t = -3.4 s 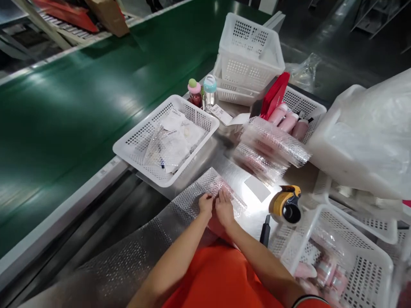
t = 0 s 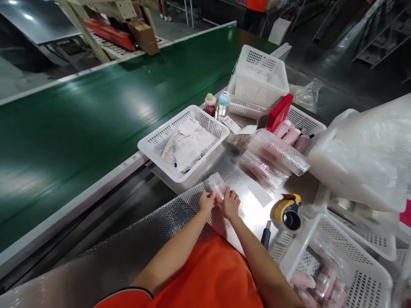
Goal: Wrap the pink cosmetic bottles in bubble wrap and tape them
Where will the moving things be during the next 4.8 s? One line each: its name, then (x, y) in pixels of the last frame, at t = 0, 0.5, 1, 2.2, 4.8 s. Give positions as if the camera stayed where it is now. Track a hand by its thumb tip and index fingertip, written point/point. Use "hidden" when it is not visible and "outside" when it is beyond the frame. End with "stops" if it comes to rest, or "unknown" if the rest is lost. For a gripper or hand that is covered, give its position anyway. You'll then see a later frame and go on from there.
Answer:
pink cosmetic bottle: (222, 194) (221, 195) (227, 193) (231, 197) (231, 195)
long bubble wrap sheet: (151, 235) (148, 234) (153, 235) (162, 236) (111, 301)
black utility knife: (266, 237) (266, 237) (266, 237) (266, 240) (269, 245)
right hand: (218, 202)/(227, 188) (221, 205)/(229, 192) (229, 202)/(230, 195) (262, 233)/(270, 230) (230, 199)/(226, 187)

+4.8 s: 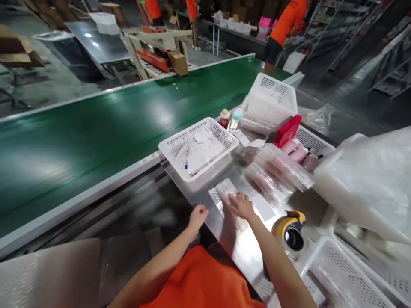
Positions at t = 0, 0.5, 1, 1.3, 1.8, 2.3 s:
pink cosmetic bottle: (232, 204) (231, 200) (221, 202) (222, 205) (223, 208) (209, 205)
yellow tape dispenser: (290, 232) (290, 232) (290, 232) (288, 235) (274, 232) (234, 204)
right hand: (231, 207)/(228, 194) (232, 203)/(230, 191) (235, 220)/(238, 206) (278, 233)/(287, 235) (278, 222)/(269, 227) (238, 190)/(236, 197)

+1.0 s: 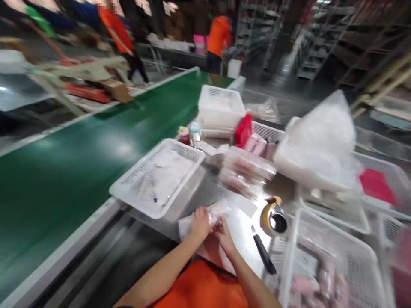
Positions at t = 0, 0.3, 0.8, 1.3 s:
pink cosmetic bottle: (207, 218) (209, 222) (211, 223) (197, 226)
yellow tape dispenser: (274, 217) (276, 223) (259, 228) (215, 216)
left hand: (211, 230)/(210, 210) (210, 230)/(214, 213) (209, 231)/(213, 217) (211, 231)/(214, 218)
right hand: (224, 231)/(223, 215) (266, 226)/(275, 224) (257, 218)/(254, 225) (215, 201)/(215, 210)

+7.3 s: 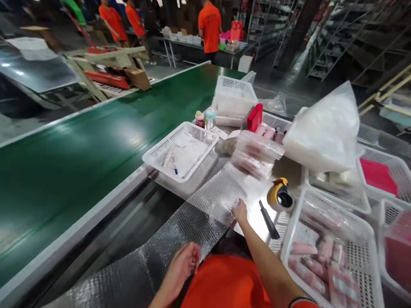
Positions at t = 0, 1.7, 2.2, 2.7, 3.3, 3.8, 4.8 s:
pink cosmetic bottle: hidden hidden (305, 275) (278, 214) (220, 196) (223, 194) (219, 195)
long bubble wrap sheet: (183, 227) (214, 206) (212, 209) (199, 219) (176, 232) (176, 234) (178, 225)
left hand: (199, 235)/(203, 239) (219, 215)/(214, 200) (219, 216)/(216, 199) (218, 214)/(218, 195) (211, 211)/(211, 195) (215, 212)/(212, 194) (214, 207)/(215, 196)

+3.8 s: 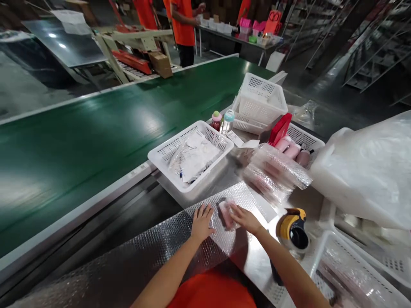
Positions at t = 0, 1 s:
long bubble wrap sheet: (167, 250) (170, 241)
right hand: (238, 216)/(229, 214) (225, 220)/(223, 208)

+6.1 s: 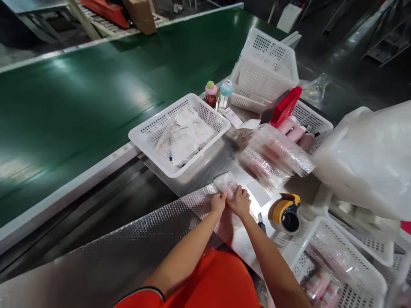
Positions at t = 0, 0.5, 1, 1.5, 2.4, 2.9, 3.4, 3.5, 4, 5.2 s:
pink cosmetic bottle: (230, 192) (231, 193) (232, 196) (231, 194) (233, 197) (226, 202) (219, 208) (216, 208) (229, 198) (230, 202)
long bubble wrap sheet: (157, 235) (147, 245) (144, 244) (146, 244) (144, 244) (146, 241) (148, 239) (142, 242) (146, 241) (145, 237)
black utility knife: (262, 227) (262, 227) (262, 227) (262, 227) (262, 227) (262, 227) (262, 227) (262, 227) (262, 227) (214, 203)

